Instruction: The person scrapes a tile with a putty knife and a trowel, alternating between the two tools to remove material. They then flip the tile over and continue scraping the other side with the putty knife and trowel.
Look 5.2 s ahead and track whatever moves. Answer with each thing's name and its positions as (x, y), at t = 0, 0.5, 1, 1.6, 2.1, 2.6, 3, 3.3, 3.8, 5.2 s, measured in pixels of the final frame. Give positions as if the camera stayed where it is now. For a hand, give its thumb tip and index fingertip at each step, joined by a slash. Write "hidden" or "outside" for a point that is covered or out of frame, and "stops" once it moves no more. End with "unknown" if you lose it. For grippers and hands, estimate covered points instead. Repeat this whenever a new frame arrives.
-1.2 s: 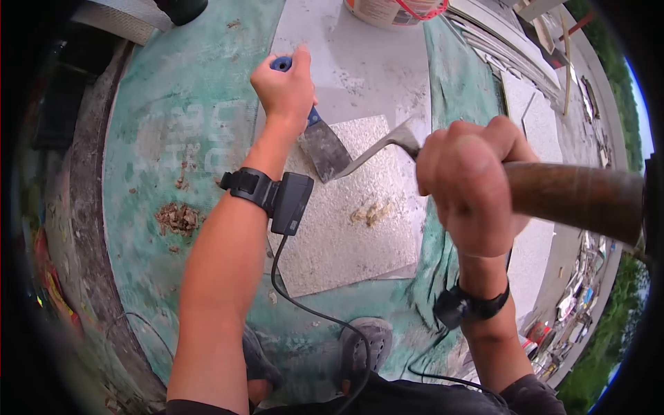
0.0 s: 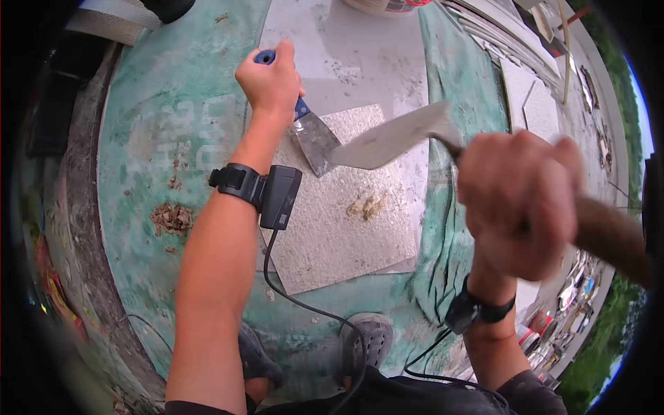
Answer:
blue-handled putty knife: (303, 117) (302, 117) (303, 118) (302, 120) (303, 120) (302, 119) (302, 120) (300, 121) (295, 128) (281, 168)
wooden-handled trowel: (456, 154) (431, 155) (433, 150) (425, 171) (409, 162) (430, 153) (403, 159) (417, 170) (410, 156) (426, 128)
left hand: (291, 41)/(285, 59) (289, 43)/(284, 57) (290, 44)/(285, 59) (287, 48)/(282, 63) (286, 48)/(282, 64) (287, 49)/(282, 64) (285, 50)/(280, 67) (283, 52)/(280, 66) (262, 65)/(261, 78) (294, 168)/(272, 168)
right hand: (556, 173)/(536, 200) (529, 178)/(509, 208) (522, 170)/(505, 198) (517, 198)/(498, 218) (514, 174)/(493, 200) (513, 167)/(496, 195) (481, 158)/(461, 187) (455, 163)/(448, 192) (484, 136)/(481, 176) (516, 105)/(499, 147)

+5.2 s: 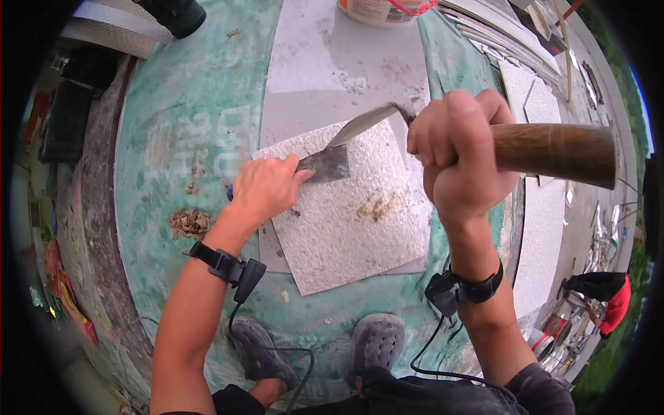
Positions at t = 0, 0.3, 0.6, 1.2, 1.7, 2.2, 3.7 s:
blue-handled putty knife: (295, 172) (296, 171) (296, 171) (296, 173) (294, 173) (295, 173) (309, 197)
wooden-handled trowel: (415, 122) (468, 115) (465, 109) (474, 109) (411, 132) (468, 108) (520, 187)
left hand: (306, 173)/(286, 173) (306, 173)/(285, 174) (308, 173)/(287, 175) (307, 174)/(286, 175) (308, 174)/(287, 175) (307, 174)/(287, 176) (307, 213)/(294, 198)
right hand: (489, 95)/(480, 133) (558, 120)/(524, 154) (550, 91)/(517, 134) (574, 101)/(537, 154) (502, 96)/(473, 144) (560, 85)/(528, 132) (586, 205)/(567, 228)

